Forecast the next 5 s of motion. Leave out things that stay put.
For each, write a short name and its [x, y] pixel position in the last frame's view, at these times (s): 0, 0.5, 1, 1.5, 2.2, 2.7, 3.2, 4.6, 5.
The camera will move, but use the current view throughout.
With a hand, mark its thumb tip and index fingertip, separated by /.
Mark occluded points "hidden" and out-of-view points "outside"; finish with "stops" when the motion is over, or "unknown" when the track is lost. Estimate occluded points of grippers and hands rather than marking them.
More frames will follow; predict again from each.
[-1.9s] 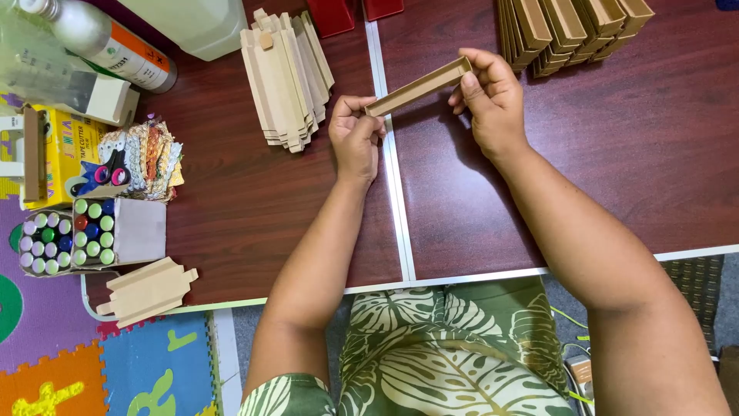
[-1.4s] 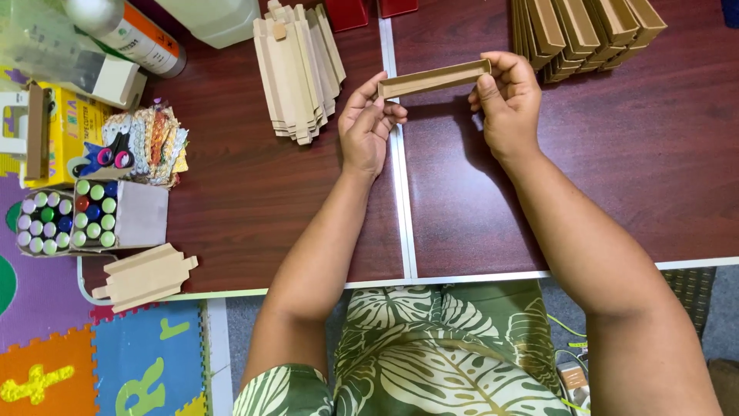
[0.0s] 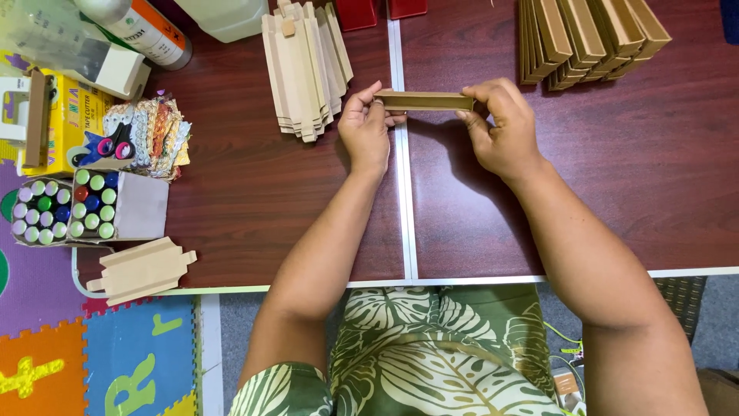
folded brown cardboard tray: [425, 102] [420, 107] [435, 102] [441, 100] [437, 98] [437, 95] [435, 90] [415, 105] [418, 104]
left hand: [377, 102]/[377, 85] [373, 101]/[373, 82] [395, 107]/[396, 93] [393, 109]/[396, 95] [389, 105]/[393, 93] [393, 108]/[395, 92] [393, 111]/[390, 78] [365, 87]/[374, 70] [367, 88]/[375, 69]
right hand: [460, 105]/[464, 91] [454, 118]/[461, 101] [464, 103]/[475, 85] [466, 97]/[477, 79] [463, 100]/[474, 78] [467, 97]/[479, 72] [473, 88]/[482, 68] [439, 126]/[448, 115] [442, 123]/[449, 110]

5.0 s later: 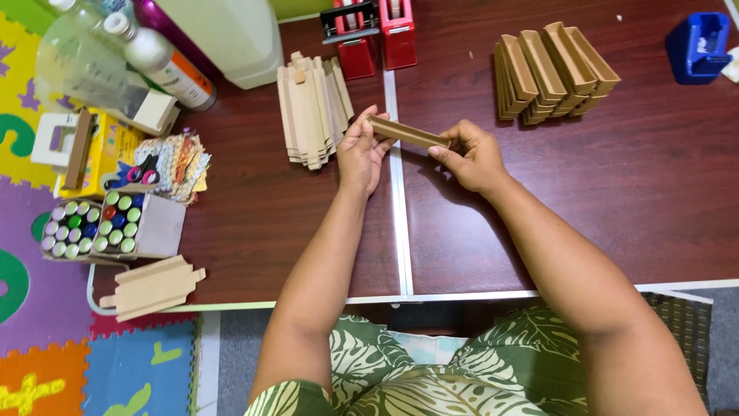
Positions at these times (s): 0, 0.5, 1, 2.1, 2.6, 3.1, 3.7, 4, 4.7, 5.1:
folded brown cardboard tray: [410, 134] [409, 133] [409, 133] [405, 130] [490, 65] [551, 62] stops
left hand: [366, 122]/[373, 107] [368, 123]/[369, 106] [369, 123]/[370, 106] [361, 122]/[370, 108] [371, 120]/[379, 113] [389, 125]/[391, 116] [390, 126]/[392, 118] [391, 128]/[393, 118] [347, 127]/[338, 117] [331, 133]/[319, 124]
right hand: [431, 150]/[437, 139] [432, 151]/[438, 138] [432, 151]/[438, 136] [438, 142]/[443, 127] [511, 97]/[521, 89] [562, 77]/[571, 81] [479, 111]/[479, 113] [437, 154]/[438, 149] stops

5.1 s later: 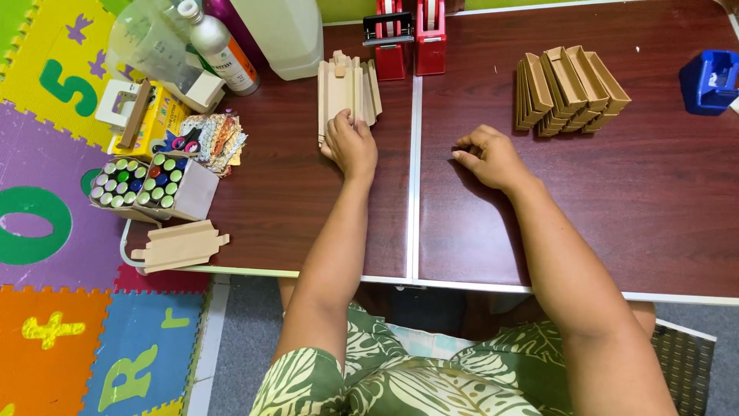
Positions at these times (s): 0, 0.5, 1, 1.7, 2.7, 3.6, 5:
brown cardboard tray blank with end tabs: [341, 95] [343, 92] [348, 80] [440, 123] [443, 119] [426, 137] [425, 148]
left hand: [359, 123]/[349, 114] [347, 125]/[342, 111] [339, 118]/[340, 106] [409, 125]/[416, 133] [408, 128]/[393, 102] [424, 135]/[424, 134] [424, 128]/[424, 141]
right hand: [457, 154]/[458, 143] [458, 152]/[459, 141] [458, 153]/[460, 140] [467, 145]/[471, 123] [467, 135]/[471, 121] [445, 160]/[438, 139] [438, 169]/[437, 153]

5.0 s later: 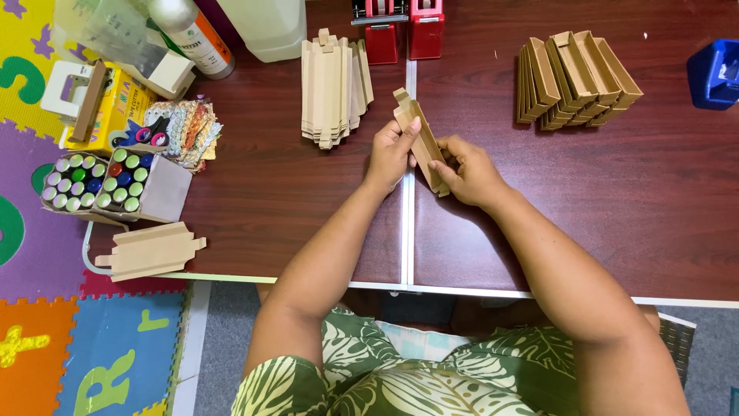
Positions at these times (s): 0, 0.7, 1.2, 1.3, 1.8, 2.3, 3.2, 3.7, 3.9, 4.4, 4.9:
brown cardboard tray blank with end tabs: [421, 142] [420, 144] [423, 144] [421, 145] [420, 143] [422, 141] [421, 136] [419, 136] [417, 137] [412, 133] [405, 129]
left hand: [419, 120]/[419, 133] [411, 123]/[420, 127] [417, 128]/[424, 125] [416, 128]/[424, 125] [413, 128]/[421, 124] [415, 125]/[423, 122] [418, 129]/[425, 124] [424, 142]/[425, 129] [419, 138]/[419, 126] [404, 129]/[404, 118] [400, 127]/[401, 115]
right hand: [434, 164]/[433, 147] [431, 166]/[430, 149] [435, 164]/[431, 148] [434, 164]/[432, 148] [422, 176]/[429, 146] [430, 172]/[431, 146] [431, 155]/[427, 144] [431, 161]/[430, 144] [429, 162]/[430, 144] [437, 160]/[437, 141] [443, 157]/[447, 148]

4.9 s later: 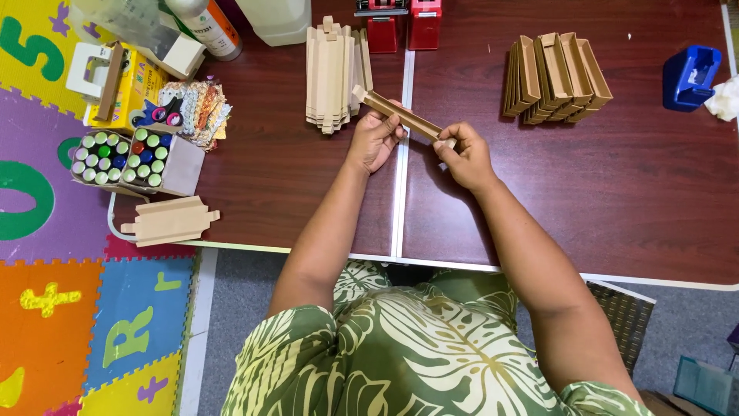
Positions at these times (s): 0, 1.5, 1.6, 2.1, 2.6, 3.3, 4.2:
brown cardboard tray blank with end tabs: [404, 117] [400, 118] [400, 117] [402, 122] [403, 118] [432, 148] [432, 149]
left hand: [399, 115]/[401, 103] [397, 111]/[399, 107] [398, 111]/[399, 107] [401, 113]/[404, 109] [398, 108]/[409, 105] [431, 139]/[443, 138] [431, 138]/[442, 138]
right hand: [437, 144]/[441, 136] [422, 152]/[423, 145] [421, 152]/[422, 145] [416, 165]/[421, 159] [424, 153]/[437, 118] [445, 133]/[451, 116] [441, 137]/[465, 98]

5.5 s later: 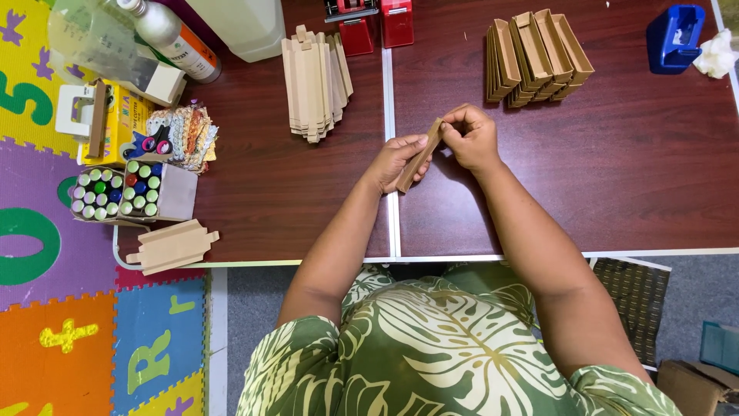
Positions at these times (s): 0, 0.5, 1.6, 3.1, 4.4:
brown cardboard tray blank with end tabs: [420, 155] [419, 155] [415, 149] [414, 157] [409, 123]
left hand: [426, 140]/[434, 140] [425, 139]/[434, 138] [416, 133]/[429, 128] [419, 138]/[432, 140] [373, 113]/[377, 108]
right hand: [443, 123]/[445, 119] [444, 123]/[444, 118] [420, 145]/[430, 103] [437, 122]/[426, 116] [430, 131]/[433, 120]

